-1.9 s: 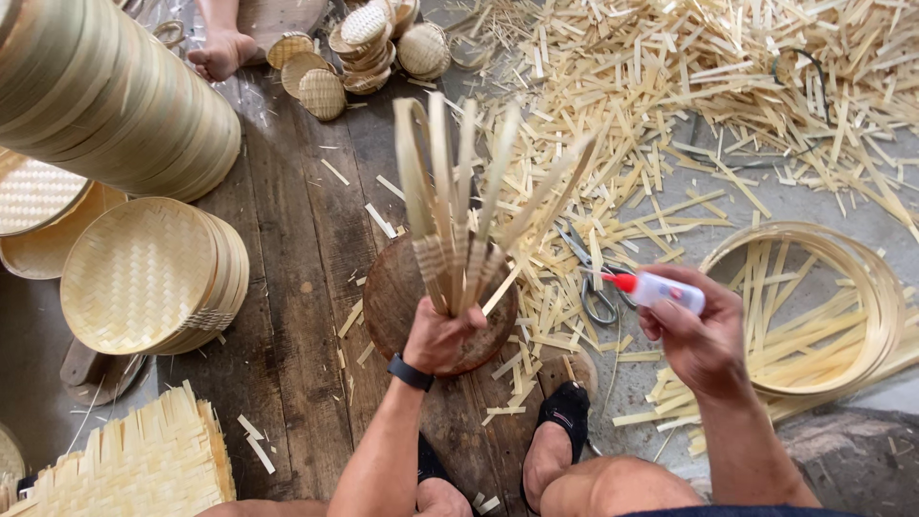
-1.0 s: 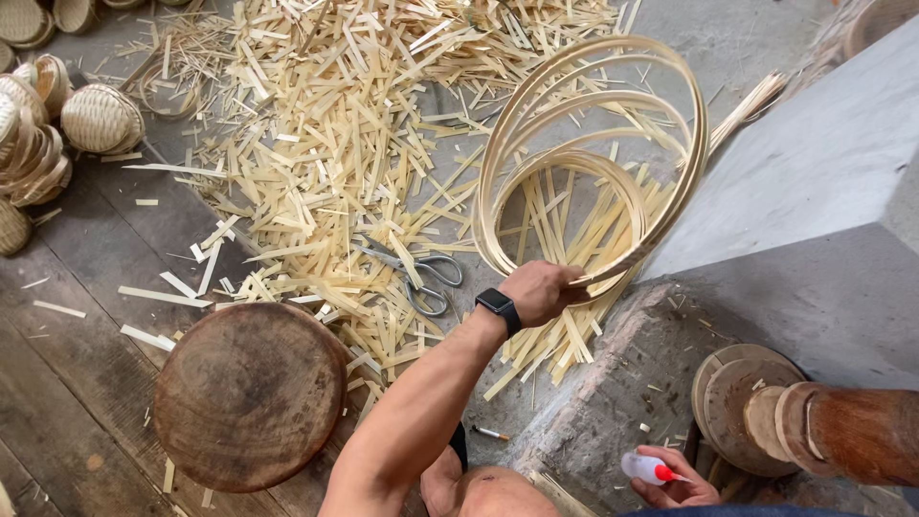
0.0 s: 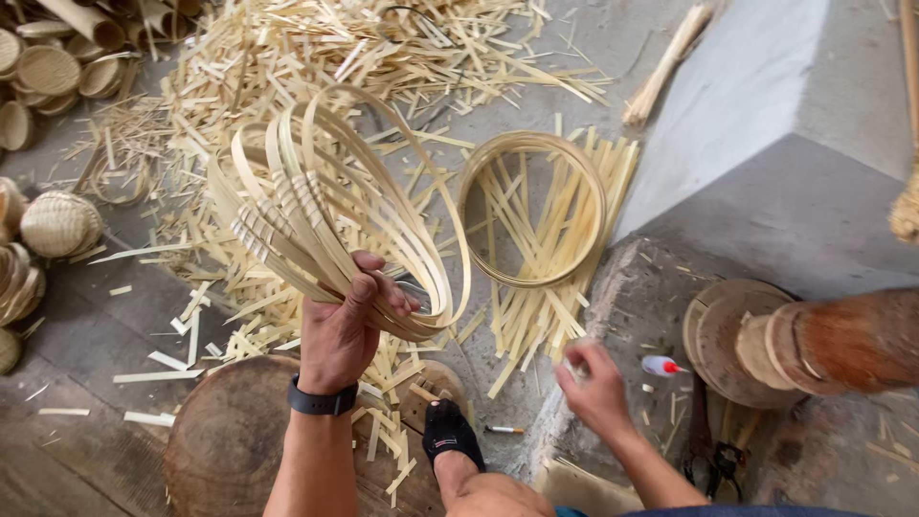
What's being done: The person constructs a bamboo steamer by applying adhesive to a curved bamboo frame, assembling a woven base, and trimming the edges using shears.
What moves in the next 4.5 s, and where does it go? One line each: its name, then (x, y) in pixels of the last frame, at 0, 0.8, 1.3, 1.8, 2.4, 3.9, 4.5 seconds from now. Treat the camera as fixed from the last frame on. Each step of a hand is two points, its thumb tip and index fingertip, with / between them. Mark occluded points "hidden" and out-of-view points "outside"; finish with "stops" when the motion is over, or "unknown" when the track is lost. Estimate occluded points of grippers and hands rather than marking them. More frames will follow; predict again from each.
bunch of bamboo hoops: (339, 215) (346, 279) (364, 242) (524, 155) (479, 204) stops
second bunch of bamboo hoops: (531, 210) (536, 150) (424, 221) (524, 155) (479, 204) stops
left hand: (360, 284)/(378, 263) (369, 282)/(380, 256) (406, 278)/(437, 274) (260, 429)/(256, 409) outside unknown
right hand: (561, 370)/(570, 359) (513, 247)/(510, 237) (444, 329)/(442, 303) (503, 224)/(502, 211) (394, 343)/(396, 323) (401, 440)/(405, 444) (414, 422)/(417, 427)

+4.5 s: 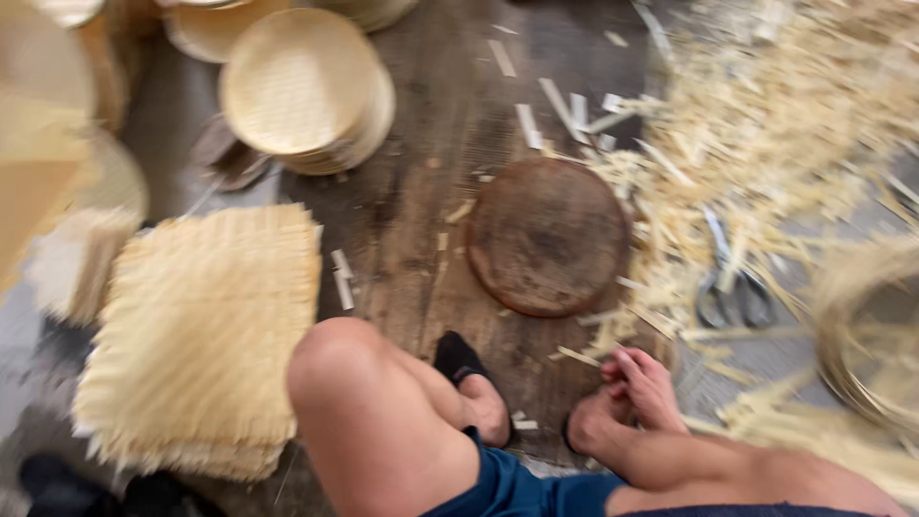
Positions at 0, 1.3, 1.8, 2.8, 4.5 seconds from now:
square woven bamboo mat: (201, 330) (157, 327) (564, 42) (543, 243) (550, 224)
thin yellow bamboo sheet: (36, 180) (254, 335) (322, 115) hidden hidden
left hand: (157, 337)/(160, 335) (194, 332)/(195, 328) (362, 267)/(369, 251) (564, 286)/(544, 214) (573, 283)/(555, 216)
right hand: (622, 352)/(611, 355) (624, 325)/(616, 327) (650, 304)/(622, 299) (618, 157)/(625, 172) (883, 346)/outside

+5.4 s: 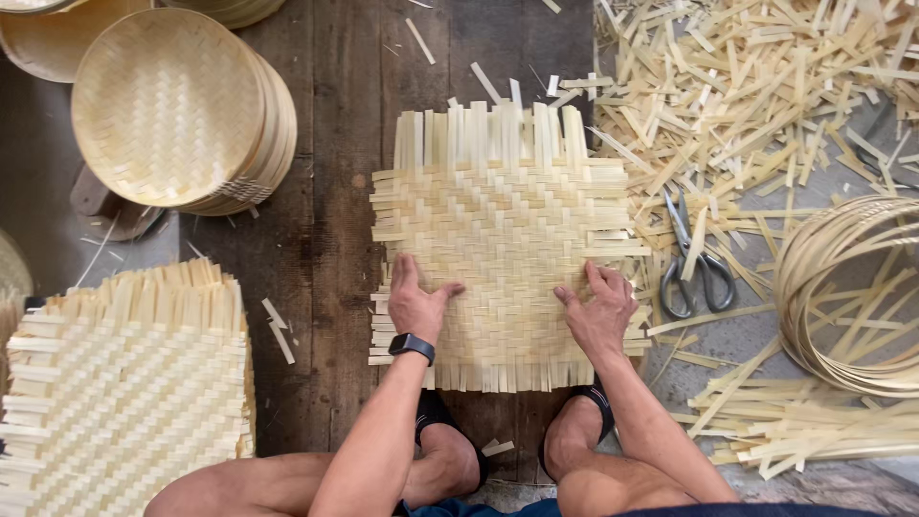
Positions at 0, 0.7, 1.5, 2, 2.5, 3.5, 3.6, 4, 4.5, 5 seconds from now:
single bamboo hoop: hidden hidden hidden hidden outside (649, 508) (619, 458) (568, 241) (538, 220) (495, 267)
left hand: (465, 288)/(402, 253) (482, 346)/(502, 288) (481, 358)/(496, 289) (484, 355)/(503, 278) (495, 339)/(504, 275) (505, 280)/(508, 363) (513, 265)/(517, 346) (367, 232)/(409, 239) (368, 217)/(390, 241) (394, 256)/(390, 246)
right hand: (557, 292)/(589, 265) (559, 286)/(588, 258) (490, 243)/(491, 166) (816, 256)/(862, 276) outside (534, 341)/(600, 351) (543, 325)/(601, 295) (796, 224)/(729, 227) (751, 221)/(693, 218) (595, 256)/(600, 242)

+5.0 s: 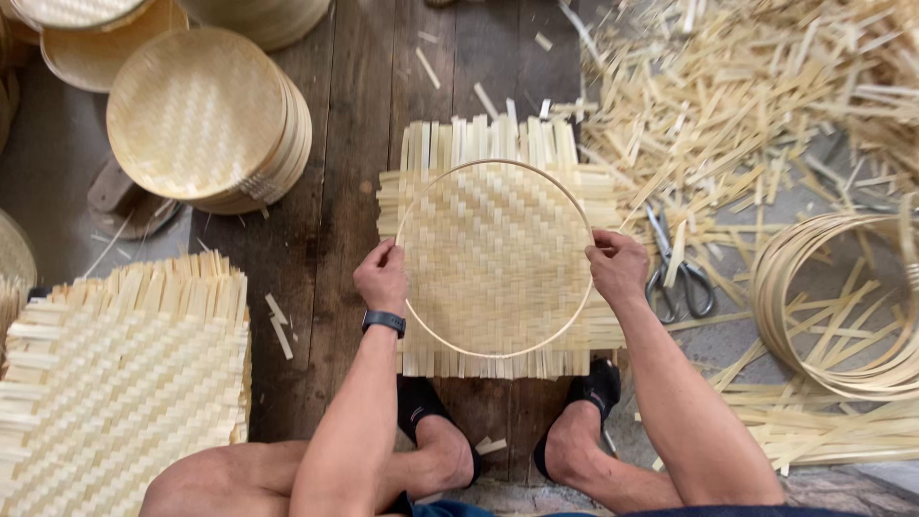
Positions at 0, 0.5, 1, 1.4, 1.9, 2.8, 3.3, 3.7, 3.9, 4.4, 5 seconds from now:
square woven bamboo mat: (497, 251) (497, 251) (497, 251) (497, 251) (497, 251) (510, 249) (506, 258) (507, 252) (503, 260) (506, 271) (497, 269)
single bamboo hoop: (495, 258) (494, 253) (494, 259) (493, 255) (496, 247) (512, 251) (505, 263) (508, 260) (505, 267) (505, 275) (497, 272)
left hand: (399, 246)/(395, 236) (404, 259)/(398, 255) (408, 256)/(404, 257) (408, 256)/(405, 258) (459, 190)/(450, 170) (495, 170)/(484, 188) (494, 171)/(490, 185) (461, 151)/(463, 150) (439, 203)/(434, 222) (433, 212)/(427, 235) (432, 280)/(393, 260)
right hand: (589, 249)/(594, 236) (580, 246)/(589, 240) (579, 250)/(586, 245) (578, 246)/(584, 243) (457, 339)/(459, 275) (513, 161)/(512, 164) (561, 185)/(561, 215) (493, 162)/(505, 182) (486, 168)/(488, 181) (469, 360)/(456, 314) (651, 266)/(663, 246)

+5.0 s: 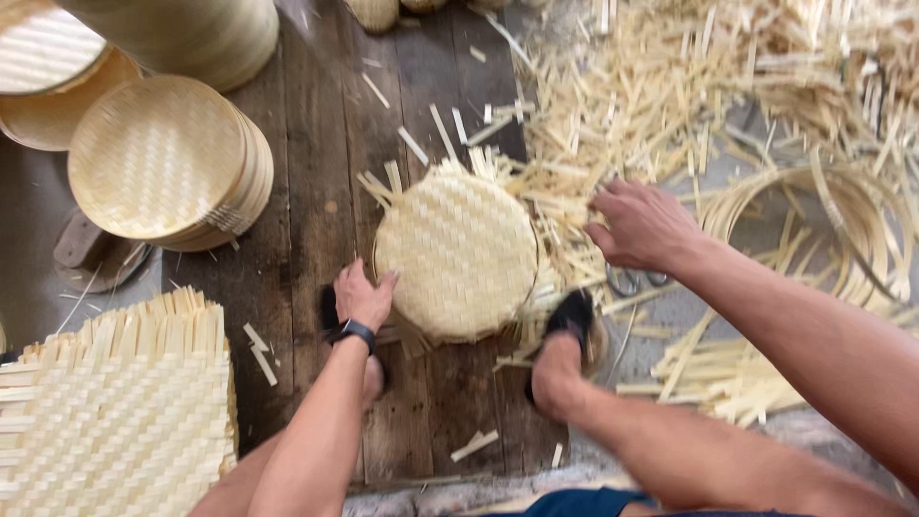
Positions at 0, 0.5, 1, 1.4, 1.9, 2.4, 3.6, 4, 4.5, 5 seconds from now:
square woven bamboo mat: (457, 256) (451, 250) (477, 240) (479, 255) (475, 263) (475, 241) (476, 256) (476, 259) stops
round dark wooden mold: hidden (451, 249) (477, 239) (480, 254) (475, 262) (475, 248) stops
left hand: (396, 274)/(357, 261) (357, 246)/(372, 267) (354, 231)/(389, 227) (453, 246)/(414, 210) (485, 252)/(474, 221) (507, 257)/(474, 220) (528, 237)/(534, 203) (528, 232)/(531, 207) (509, 292)/(502, 249) (509, 294)/(503, 252)
right hand: (585, 226)/(595, 207) (527, 226)/(530, 234) (598, 198)/(567, 195) (592, 219)/(594, 211) (487, 324)/(465, 294) (626, 213)/(627, 213) (546, 225)/(547, 213) (548, 229)/(553, 223) (582, 311)/(605, 307) (772, 338)/(771, 340)

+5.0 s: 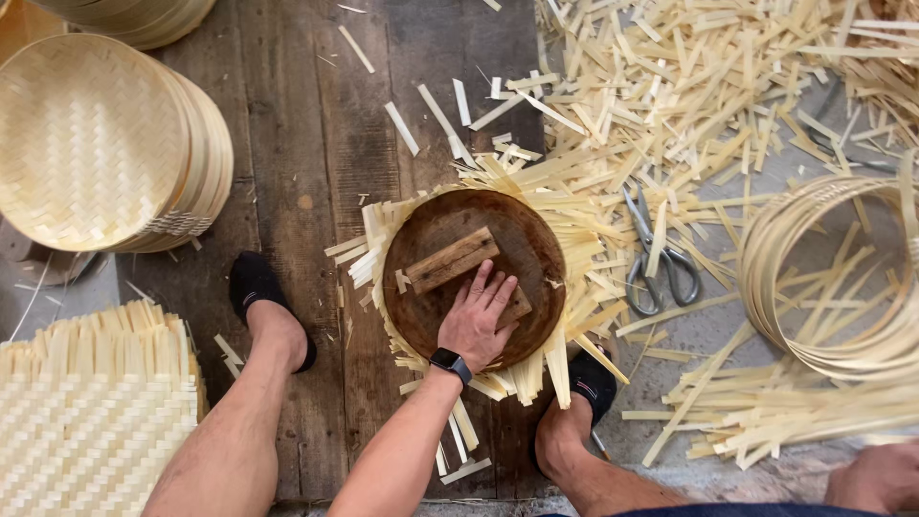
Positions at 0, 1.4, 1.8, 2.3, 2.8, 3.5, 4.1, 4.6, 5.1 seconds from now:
square woven bamboo mat: (472, 283) (466, 273) (467, 274) (474, 281) (471, 289) (480, 283) (480, 285) (485, 282) (491, 280)
round dark wooden mold: (472, 280) (466, 270) (467, 271) (474, 278) (473, 287) (483, 281) (485, 282) (491, 280) (497, 280)
metal shears: (656, 260) (585, 313) (576, 248) (581, 256) (592, 263) (581, 249) (569, 234) (566, 231) (562, 236)
left hand: (514, 326)/(512, 277) (519, 314)/(493, 279) (515, 314)/(492, 283) (522, 333)/(496, 295) (497, 358)/(478, 318) (534, 275)/(455, 237) (538, 290)/(470, 235) (536, 306)/(485, 234) (536, 320)/(493, 239)
right hand: (824, 401)/(822, 401) (572, 313)/(601, 295) (590, 275)/(606, 262) (594, 275)/(616, 259) (605, 270)/(617, 261) (588, 267)/(613, 245) (578, 249)/(597, 227) (574, 245)/(591, 214) (577, 239)/(593, 219)

